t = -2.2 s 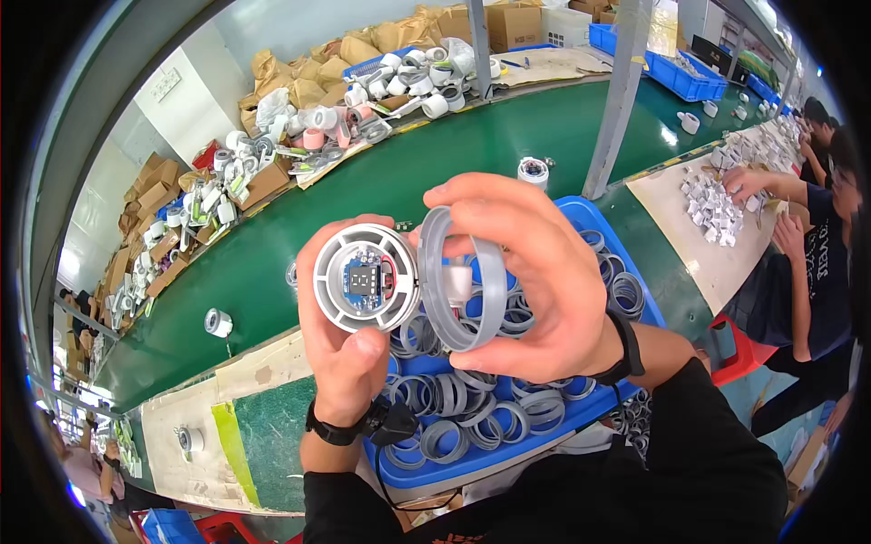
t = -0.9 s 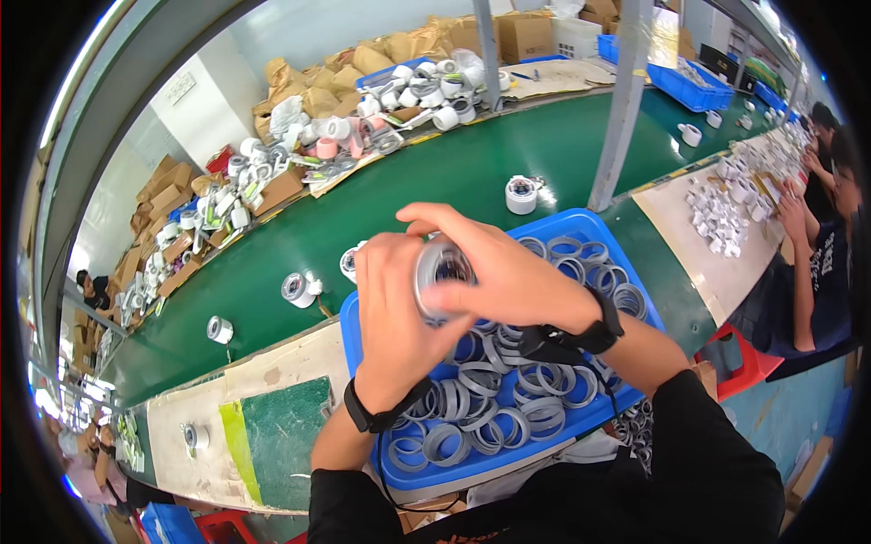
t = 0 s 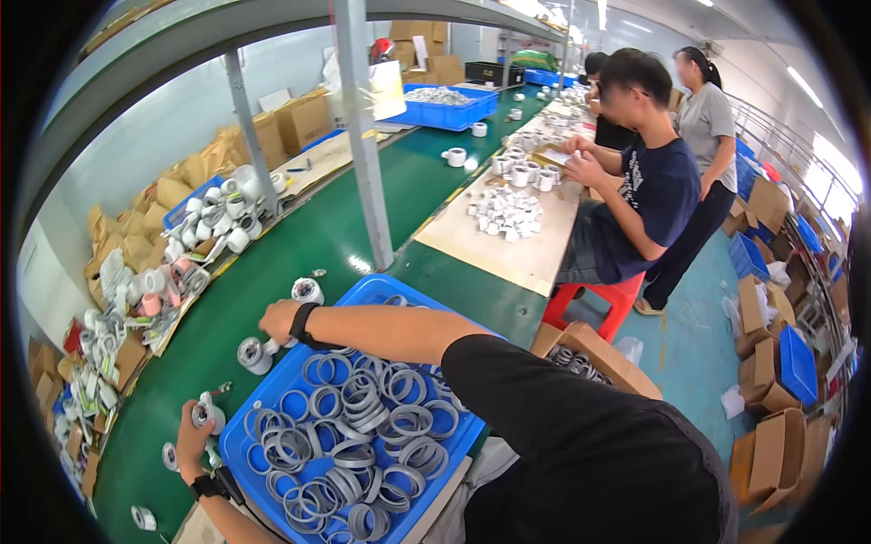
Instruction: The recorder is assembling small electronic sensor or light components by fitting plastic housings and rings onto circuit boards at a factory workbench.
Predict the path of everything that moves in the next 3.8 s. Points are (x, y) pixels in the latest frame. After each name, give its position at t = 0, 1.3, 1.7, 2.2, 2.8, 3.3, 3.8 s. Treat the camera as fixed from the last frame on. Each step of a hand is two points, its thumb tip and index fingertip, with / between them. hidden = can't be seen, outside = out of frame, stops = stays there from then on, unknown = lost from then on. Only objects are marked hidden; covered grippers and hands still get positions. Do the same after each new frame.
white round housing with circuit board: (207, 415) (136, 452) (151, 466) (152, 466) (176, 426) (191, 417) (193, 426)
grey plastic ring: hidden (215, 408) (209, 393) (217, 408) (215, 361) (218, 351) (225, 348)
left hand: (211, 433)/(194, 411) (140, 452)/(124, 436) (146, 450)/(128, 425) (148, 464)/(126, 420) (173, 455)/(150, 393) (213, 449)/(176, 382) (218, 459)/(178, 388)
right hand: (275, 349)/(266, 341) (237, 434)/(204, 394) (249, 427)/(194, 369) (264, 447)/(201, 371) (249, 399)/(184, 320) (243, 403)/(188, 295) (242, 339)/(195, 294)

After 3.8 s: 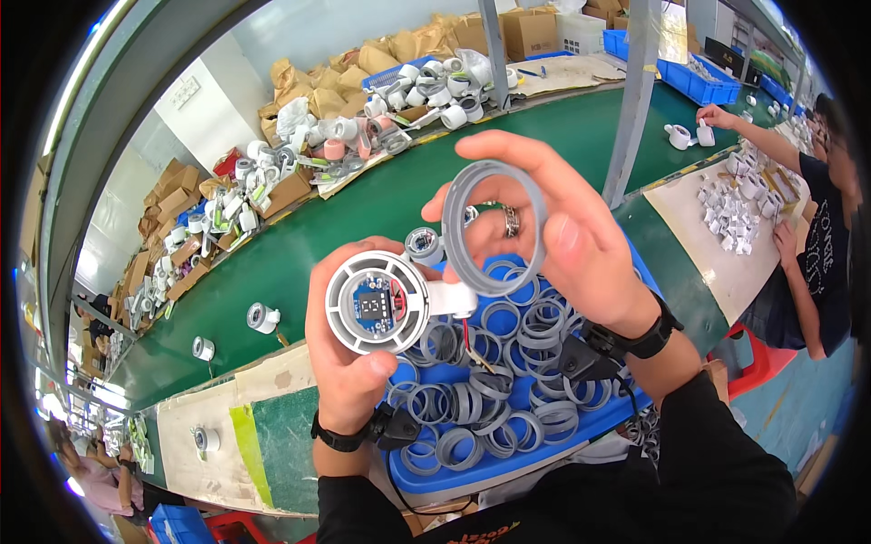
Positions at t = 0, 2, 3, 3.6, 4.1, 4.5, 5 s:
white round housing with circuit board: (377, 302) (352, 294) (445, 322) (418, 222) (478, 214) (426, 232) (426, 232)
grey plastic ring: (495, 227) (456, 275) (460, 324) (450, 212) (474, 204) (424, 226) (424, 226)
white round housing with circuit board: (467, 218) (467, 218) (467, 218) (467, 218) (467, 218) (385, 262) (286, 252)
left hand: (393, 357)/(363, 239) (371, 346)/(324, 230) (469, 324)/(451, 258) (396, 270)/(339, 199) (356, 270)/(346, 245) (346, 274)/(332, 237) (362, 236)/(314, 198)
right hand: (575, 239)/(456, 139) (452, 361)/(427, 207) (436, 265)/(421, 255) (452, 225)/(455, 164) (478, 222)/(480, 201) (399, 264)/(373, 259) (383, 206)/(375, 202)

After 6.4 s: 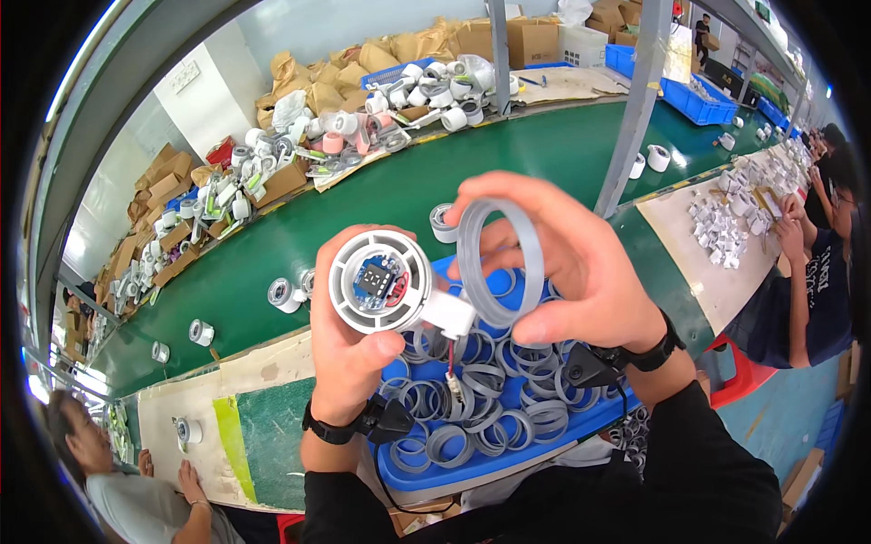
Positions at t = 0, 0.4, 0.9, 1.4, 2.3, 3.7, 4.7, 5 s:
white round housing with circuit board: (380, 280) (384, 272) (385, 272) (384, 275) (457, 303) (433, 195) (411, 242) (411, 242)
grey plastic ring: (499, 262) (474, 259) (474, 265) (477, 261) (475, 306) (438, 185) (409, 236) (409, 236)
left hand: (408, 343)/(374, 224) (393, 314)/(371, 223) (401, 325)/(355, 223) (407, 327)/(352, 225) (467, 309)/(460, 251) (271, 320)/(194, 254) (255, 340)/(227, 283) (265, 342)/(231, 286)
right hand: (510, 347)/(464, 172) (474, 344)/(462, 181) (471, 341)/(467, 204) (471, 344)/(471, 200) (451, 263)/(434, 220) (455, 204)/(448, 153) (557, 302)/(529, 267) (534, 311)/(495, 288)

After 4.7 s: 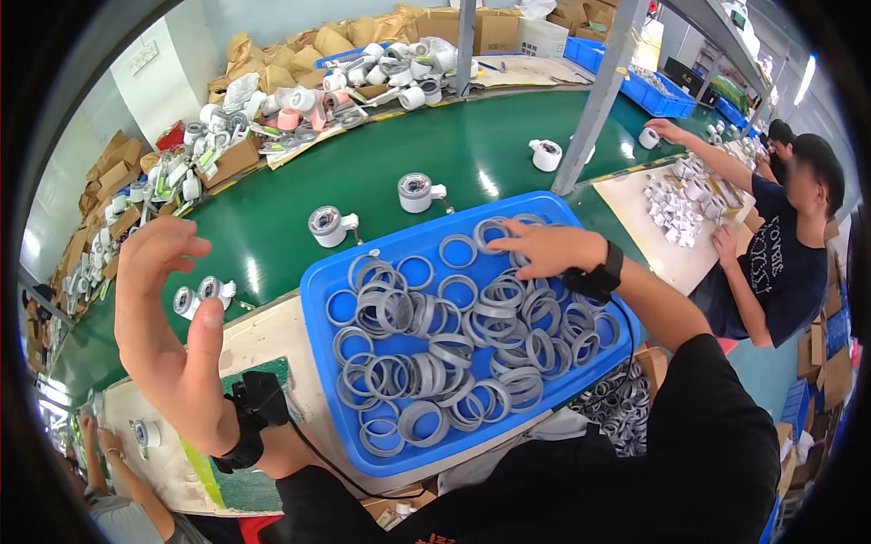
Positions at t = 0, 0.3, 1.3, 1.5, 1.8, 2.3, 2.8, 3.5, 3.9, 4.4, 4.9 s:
white round housing with circuit board: (546, 155) (546, 155) (546, 155) (546, 155) (546, 155) (546, 155) (546, 155) (546, 155) (500, 165) (520, 248) (477, 306)
grey plastic ring: hidden hidden (475, 311) (479, 310) (465, 262) (542, 212) (546, 216) (496, 137) (494, 161) (458, 244) (486, 299)
left hand: (218, 307)/(187, 240) (229, 307)/(191, 242) (221, 332)/(180, 266) (242, 328)/(204, 266) (288, 322)/(256, 267) (315, 291)/(298, 241) (322, 281)/(311, 227) (254, 308)/(215, 254) (324, 286)/(299, 234) (342, 220)/(375, 211) (393, 324)/(440, 252)
right hand: (518, 277)/(488, 243) (498, 284)/(457, 261) (506, 330)/(497, 317) (488, 324)/(485, 309) (482, 310)/(490, 295) (596, 206)/(487, 159) (567, 275)/(512, 132) (501, 157)/(485, 122) (499, 174)/(488, 153) (459, 295)/(416, 223) (494, 342)/(451, 297)

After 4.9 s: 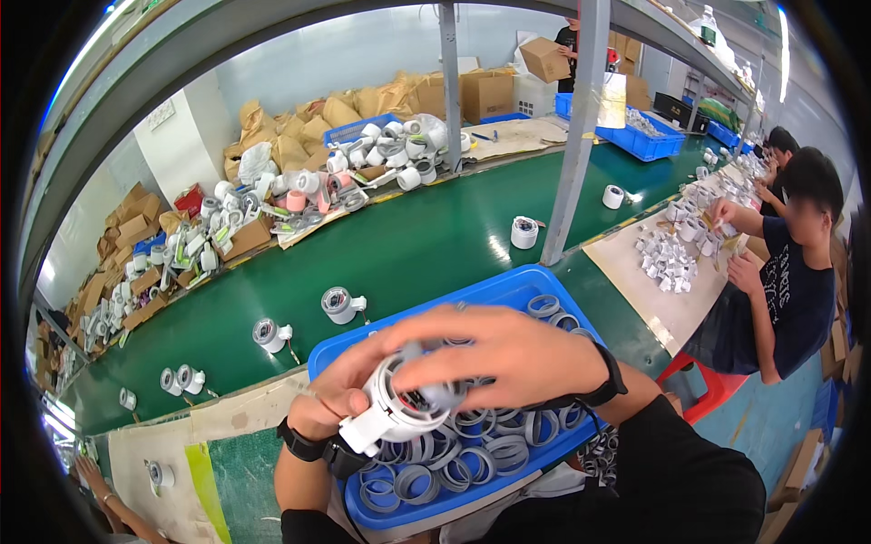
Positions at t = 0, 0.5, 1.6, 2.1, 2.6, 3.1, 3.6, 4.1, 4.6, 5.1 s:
white round housing with circuit board: (406, 392) (353, 318) (366, 325) (409, 355) (414, 350) (407, 385) (372, 394) (324, 415) (342, 256) (339, 291)
grey plastic ring: (438, 381) (445, 305) (390, 324) (429, 359) (430, 354) (428, 389) (392, 387) (341, 422) (347, 250) (336, 286)
left hand: (360, 399)/(417, 335) (397, 356)/(341, 278) (403, 338)/(358, 290) (443, 370)/(437, 323) (442, 372)/(434, 314) (481, 403)/(460, 339) (409, 333)/(418, 314) (413, 356)/(374, 291) (177, 357)/(175, 343) (153, 373)/(153, 366)
right hand: (453, 414)/(401, 382) (459, 371)/(427, 256) (406, 361)/(382, 308) (421, 327)/(406, 307) (424, 293)/(390, 294) (450, 300)/(412, 302) (430, 382)/(419, 338) (431, 399)/(418, 300) (383, 254)/(364, 224) (368, 336)/(347, 334)

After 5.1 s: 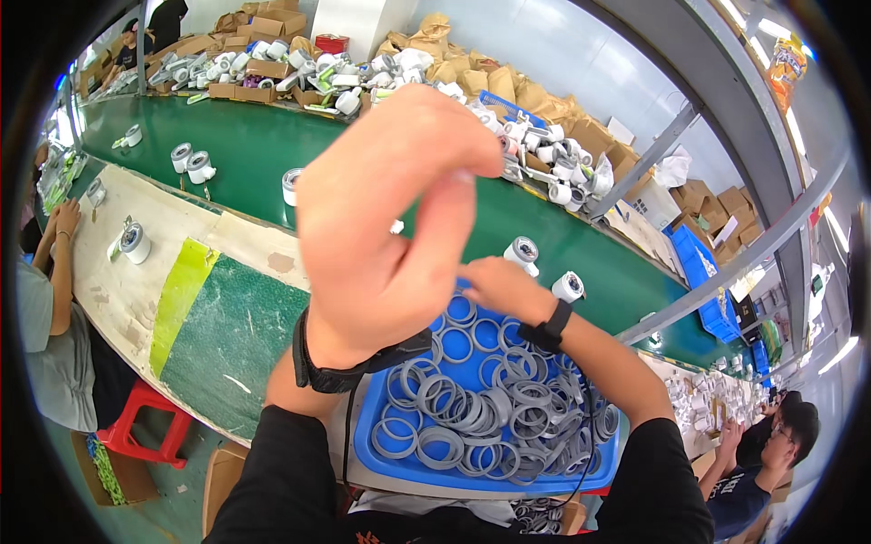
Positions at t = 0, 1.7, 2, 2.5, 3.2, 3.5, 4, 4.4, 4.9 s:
white round housing with circuit board: (568, 287) (535, 271) (513, 314) (462, 272) (461, 286) (456, 288) (445, 281) (440, 282) (469, 354)
grey plastic ring: (460, 288) (585, 272) (636, 338) (670, 339) (664, 330) (657, 335) (648, 336) (582, 313) (583, 373)
left hand: (442, 165)/(476, 164) (564, 313)/(594, 267) (586, 344)/(628, 294) (593, 347)/(586, 260) (615, 341)/(587, 265) (617, 345)/(587, 265) (615, 345)/(589, 262) (564, 325)/(593, 274) (565, 380)/(611, 340)
right hand: (471, 289)/(453, 272) (564, 285)/(571, 248) (625, 358)/(637, 291) (656, 376)/(679, 292) (629, 369)/(683, 309) (620, 375)/(677, 307) (614, 374)/(671, 308) (571, 348)/(601, 309) (603, 325)/(578, 308)

